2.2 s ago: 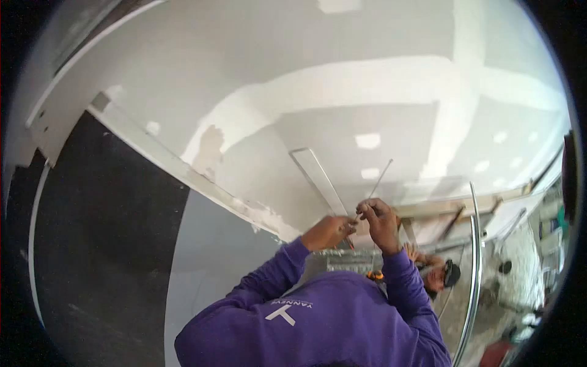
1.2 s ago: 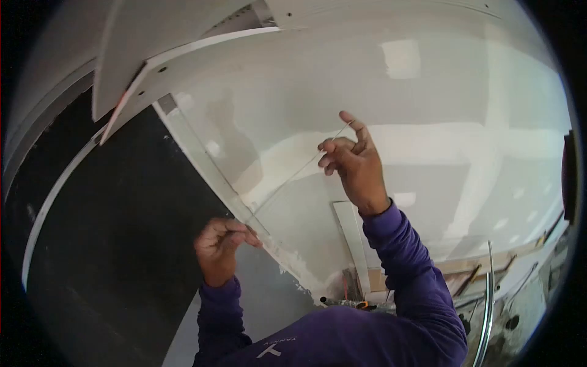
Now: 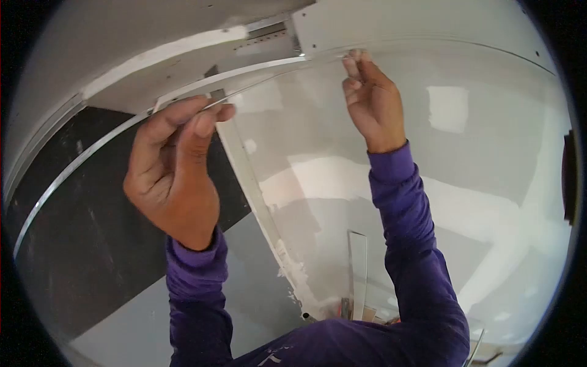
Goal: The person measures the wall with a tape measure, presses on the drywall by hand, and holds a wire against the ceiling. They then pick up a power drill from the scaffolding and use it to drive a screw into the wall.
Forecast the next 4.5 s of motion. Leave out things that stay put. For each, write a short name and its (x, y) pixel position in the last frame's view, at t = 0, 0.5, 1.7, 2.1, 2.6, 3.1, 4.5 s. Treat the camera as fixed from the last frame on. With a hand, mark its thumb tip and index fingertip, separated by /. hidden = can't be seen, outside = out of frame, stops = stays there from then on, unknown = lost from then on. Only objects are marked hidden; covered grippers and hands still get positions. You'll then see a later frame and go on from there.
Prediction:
thin metal wire: (283, 73) (284, 68) (302, 59) (294, 57) (290, 58) (301, 55) (298, 60)
left hand: (198, 118)/(196, 97) (187, 112)/(181, 81) (185, 97)/(185, 70) (210, 86)/(181, 75) (195, 95)/(173, 70) (188, 93)/(176, 62) (176, 95)/(177, 69)
right hand: (369, 59)/(361, 51) (372, 59)/(368, 53) (375, 58)/(371, 54) (378, 57)/(375, 52) (376, 57)/(374, 52) (376, 58)/(375, 53) (318, 65)/(314, 63)

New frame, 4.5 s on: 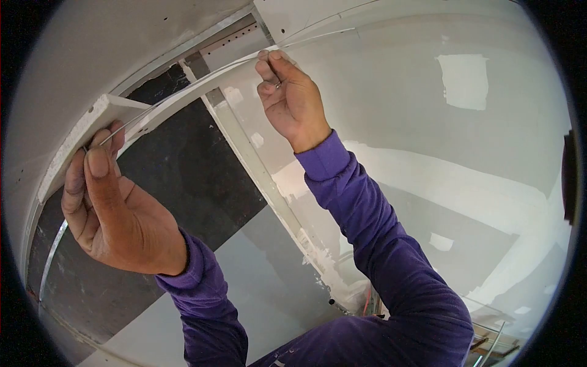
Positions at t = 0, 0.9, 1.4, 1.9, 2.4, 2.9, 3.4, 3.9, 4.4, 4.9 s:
thin metal wire: (225, 68) (226, 67) (206, 81) (182, 99) (206, 82) (232, 67) (228, 67) (217, 71) (230, 64) (367, 234)
left hand: (94, 169)/(87, 150) (94, 161)/(86, 143) (100, 157)/(89, 142) (103, 146)/(91, 136) (93, 155)/(90, 138) (98, 178)/(87, 147) (85, 182)/(80, 150) (93, 168)/(86, 144) (87, 204)/(75, 171) (301, 264)/(302, 262)
right hand: (278, 56)/(274, 54) (276, 59)/(275, 52) (284, 81)/(300, 42) (308, 64)/(333, 18) (292, 74)/(324, 32) (223, 175)/(203, 160) (282, 70)/(257, 76) (271, 53)/(255, 61) (276, 55)/(268, 61) (376, 224)/(375, 227)

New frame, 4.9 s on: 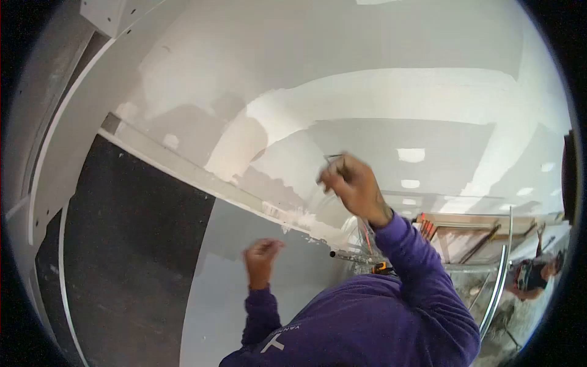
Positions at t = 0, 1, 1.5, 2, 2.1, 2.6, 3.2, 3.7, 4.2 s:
thin metal wire: (326, 188) (316, 264) (307, 270) (324, 285) (328, 287) (345, 302) hidden hidden hidden
left hand: (275, 247)/(276, 244) (308, 287)/(313, 287) (299, 295)/(306, 294) (295, 296)/(299, 295) (295, 296)/(299, 294) (317, 286)/(320, 282) (345, 262)/(351, 248) (345, 90)/(332, 46) (341, 79)/(338, 48)
right hand: (330, 172)/(331, 176) (302, 282)/(306, 278) (290, 286)/(295, 283) (282, 290)/(289, 287) (289, 291)/(297, 289) (343, 324)/(347, 323) (392, 323)/(394, 323) (402, 298)/(404, 299) (395, 276)/(397, 276)

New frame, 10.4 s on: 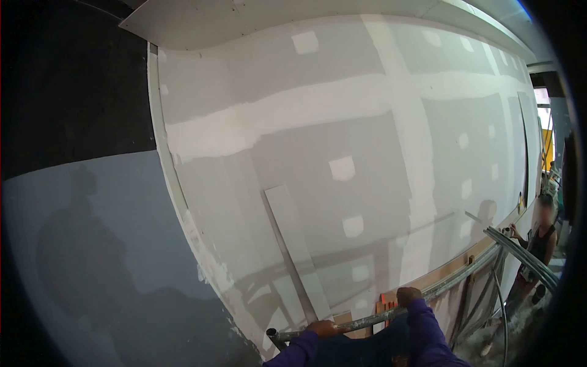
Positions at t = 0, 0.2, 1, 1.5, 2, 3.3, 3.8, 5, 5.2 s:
thin metal wire: hidden hidden hidden hidden (302, 51) (278, 20) (285, 18) (355, 108) (378, 125)
left hand: (348, 329)/(333, 330) (348, 330)/(334, 330) (349, 330)/(334, 332) (343, 337)/(335, 330) (344, 317)/(336, 313) (281, 321)/(271, 325) (277, 341)/(265, 348) (338, 97)/(355, 109) (377, 123)/(389, 132)
right hand: (400, 299)/(401, 298) (400, 298)/(401, 298) (399, 299)/(401, 296) (395, 224)/(395, 224) (315, 62)/(314, 63) (286, 24)/(285, 28) (290, 22)/(288, 26) (376, 106)/(373, 123) (410, 133)/(409, 149)

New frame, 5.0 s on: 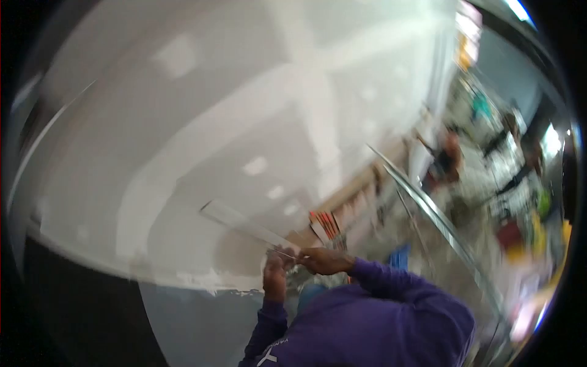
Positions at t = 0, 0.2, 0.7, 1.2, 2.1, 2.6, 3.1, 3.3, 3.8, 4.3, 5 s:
thin metal wire: (286, 254) (299, 242) (312, 234) (328, 224) hidden hidden hidden (83, 196) (93, 139) (78, 184) hidden
left hand: (276, 257)/(286, 253) (298, 243)/(307, 247) (312, 235)/(315, 232) (158, 245)/(137, 235) unknown
right hand: (302, 262)/(299, 260) (321, 261)/(320, 260) (338, 282)/(339, 280) (344, 257)/(344, 256) (149, 200)/(153, 196) (86, 179)/(90, 168) (108, 191)/(112, 179) (128, 180)/(131, 174) (138, 139)/(142, 138) (98, 171)/(103, 161) unknown

